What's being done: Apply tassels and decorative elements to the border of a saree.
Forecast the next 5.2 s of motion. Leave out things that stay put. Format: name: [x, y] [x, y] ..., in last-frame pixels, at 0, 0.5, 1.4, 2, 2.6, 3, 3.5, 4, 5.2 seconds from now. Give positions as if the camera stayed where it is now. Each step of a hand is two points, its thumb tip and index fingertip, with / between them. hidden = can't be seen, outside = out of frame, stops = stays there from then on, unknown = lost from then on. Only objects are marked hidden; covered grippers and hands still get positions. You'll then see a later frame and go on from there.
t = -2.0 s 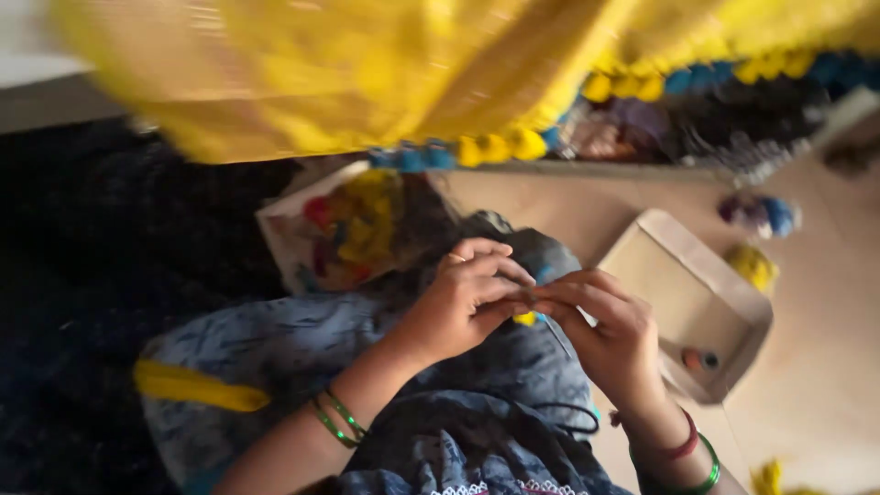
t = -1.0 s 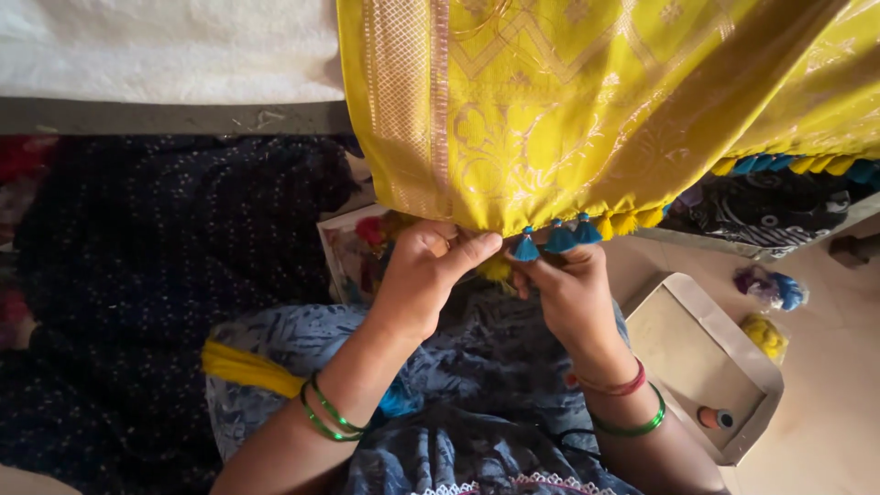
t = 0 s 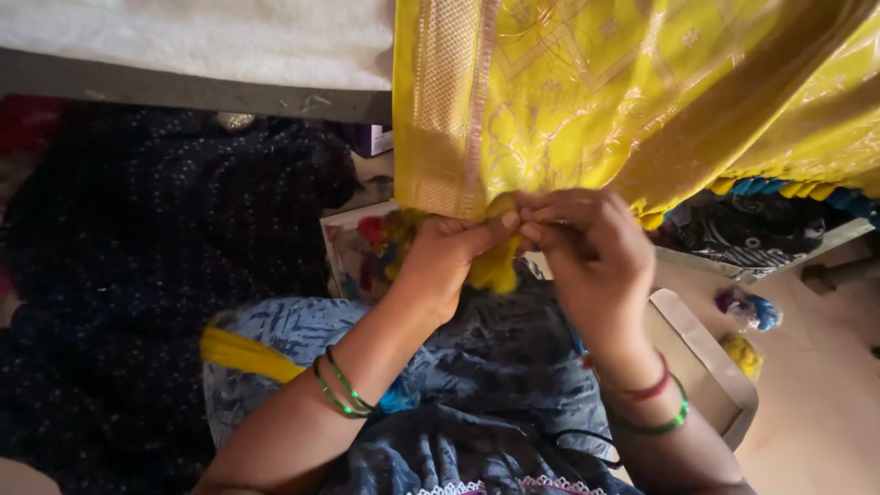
yellow saree with gold border: [605, 110] [603, 103] [585, 107] [594, 104] [598, 91] [633, 86] [674, 91] [586, 104] [570, 112]
small yellow thread tassel: [495, 261] [524, 222] [488, 229] hidden hidden [494, 235] [497, 235] [500, 236] [487, 231]
sewing needle with yellow thread: hidden [582, 190] [500, 242] hidden hidden hidden hidden [502, 265] [491, 272]
left hand: [508, 221]/[518, 214] [507, 214]/[521, 206] [485, 228]/[499, 223] [500, 211]/[500, 211] [495, 221]/[497, 230] [495, 219]/[501, 220] [504, 226]/[505, 224] [484, 214]/[496, 220] [473, 210]/[488, 216]
right hand: [540, 221]/[546, 214] [609, 186]/[630, 179] [521, 220]/[508, 202] [504, 228]/[500, 223] [503, 229]/[485, 228] [578, 198]/[578, 199] [574, 37]/[576, 40] [648, 309]/[631, 302] [528, 313]/[529, 250]

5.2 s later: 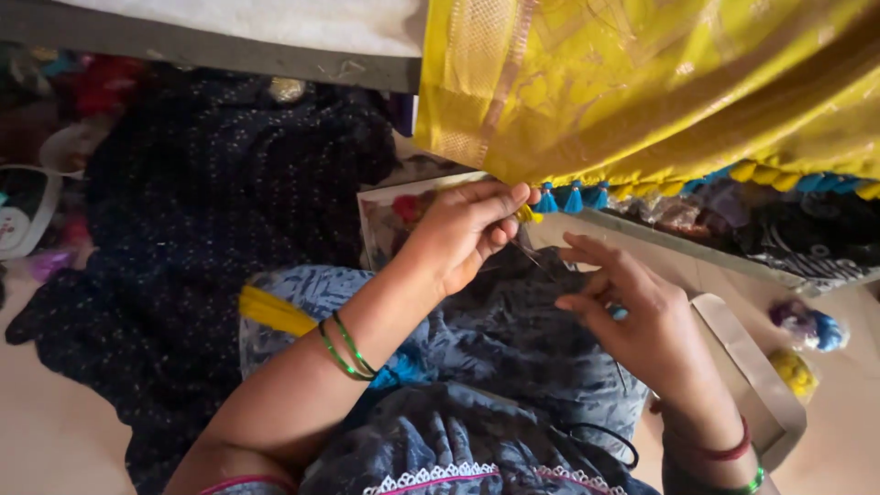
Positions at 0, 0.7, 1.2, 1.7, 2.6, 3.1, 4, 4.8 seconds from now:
yellow saree with gold border: [633, 89] [688, 40] [705, 48] [670, 57] [670, 56] [669, 62] [659, 74] [663, 68]
small yellow thread tassel: [529, 213] [517, 192] [524, 192] [531, 192] [527, 191] [524, 190] [522, 198] [517, 202]
sewing needle with yellow thread: [529, 256] hidden hidden hidden [505, 245] hidden hidden hidden
left hand: [516, 190]/[531, 197] [538, 213]/[529, 218] [518, 184]/[522, 168] [520, 202]/[525, 198] [516, 196]/[521, 200] [515, 201]/[517, 196] [522, 205]/[508, 199] [506, 193]/[499, 194]
right hand: [566, 301]/[573, 235] [570, 189]/[541, 179] [520, 153]/[520, 147] [580, 196]/[576, 185] [531, 181]/[536, 169] [563, 203]/[538, 194] [541, 192]/[537, 191] [527, 193]/[530, 192]

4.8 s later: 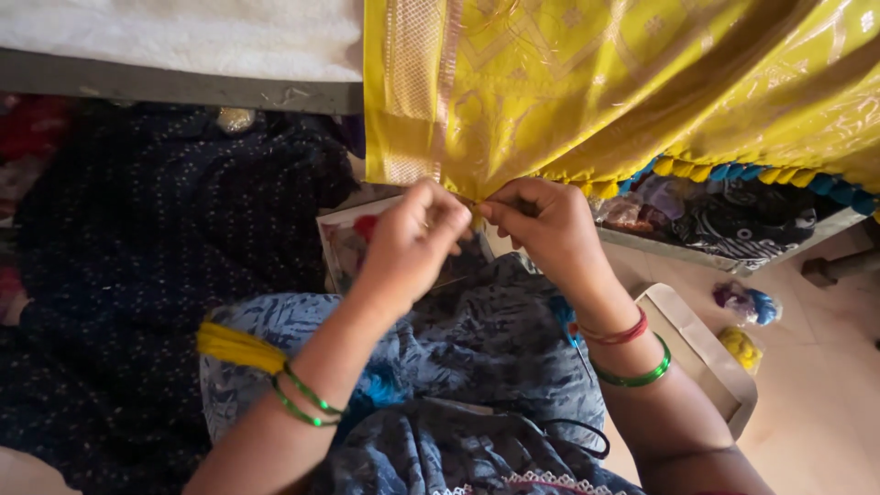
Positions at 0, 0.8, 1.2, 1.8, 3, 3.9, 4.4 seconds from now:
yellow saree with gold border: [591, 89] [583, 93] [570, 93] [579, 101] [575, 98] [575, 101] [573, 106]
left hand: [464, 210]/[458, 211] [469, 215]/[467, 214] [464, 220]/[462, 210] [491, 255]/[492, 241] [464, 202]/[464, 205] [475, 220]/[470, 212] [493, 240]/[490, 225]
right hand: [484, 208]/[487, 207] [491, 217]/[482, 192] [489, 219]/[482, 203] [502, 221]/[500, 217] [513, 233]/[500, 216] [500, 222]/[488, 200] [515, 237]/[511, 219]

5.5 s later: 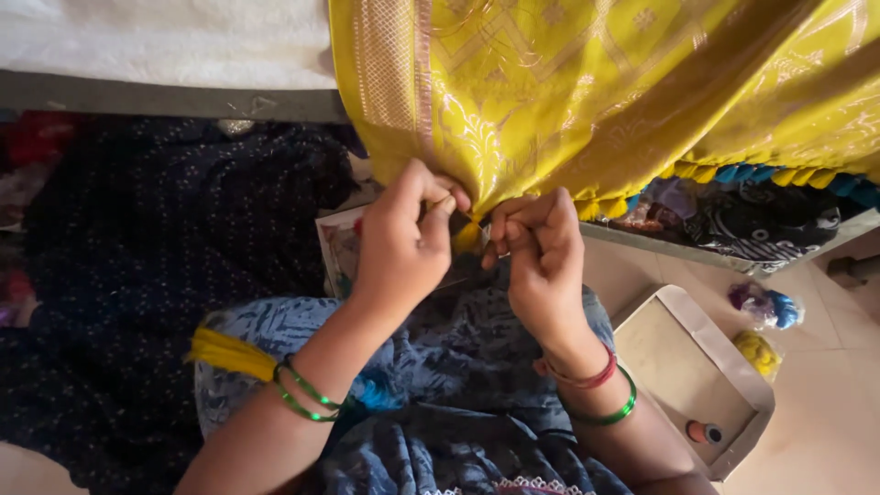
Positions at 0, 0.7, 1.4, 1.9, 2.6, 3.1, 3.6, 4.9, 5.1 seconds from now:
yellow saree with gold border: [571, 99] [584, 124] [584, 124] [592, 93] [637, 79] [641, 65] [627, 59] stops
small yellow thread tassel: [467, 235] [480, 220] [480, 220] [464, 211] [489, 200] [473, 188] hidden [469, 173] [469, 173]
sewing needle with yellow thread: hidden hidden hidden hidden [482, 228] [471, 224] hidden [464, 236] [458, 241]
large black-handled scissors: [547, 432] [547, 432] [582, 414] [557, 373] [658, 380] [603, 302] [653, 298] [560, 278] [562, 303]
left hand: [444, 198]/[438, 200] [467, 238]/[464, 232] [449, 206]/[444, 216] [447, 208]/[442, 213] [497, 167]/[501, 169] [473, 191]/[485, 196] [483, 173]/[475, 133] [475, 207]/[484, 211] [466, 232]/[472, 235]
right hand: [509, 219]/[516, 217] [564, 447]/[558, 429] [611, 454]/[612, 455] [585, 364]/[600, 361] [661, 377]/[679, 365] [626, 309]/[651, 275] [673, 334]/[716, 296] [600, 294]/[628, 260] [620, 305]/[631, 299]

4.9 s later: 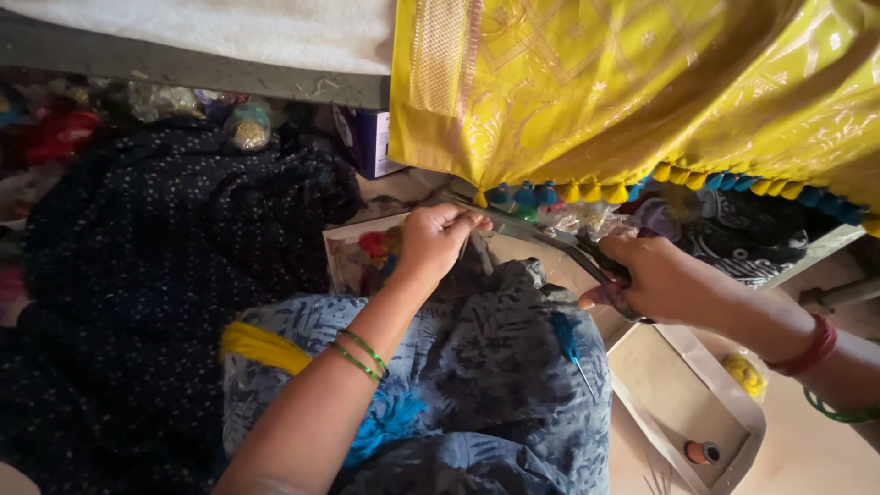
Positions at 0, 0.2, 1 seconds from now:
sewing needle with yellow thread: [465, 245] [459, 250] [438, 268]
large black-handled scissors: [571, 247] [573, 275] hidden
left hand: [477, 218]/[484, 223] [467, 242]/[472, 245] [432, 257]/[437, 252]
right hand: [591, 297]/[615, 267] [608, 310]/[617, 305] [446, 276]/[442, 269]

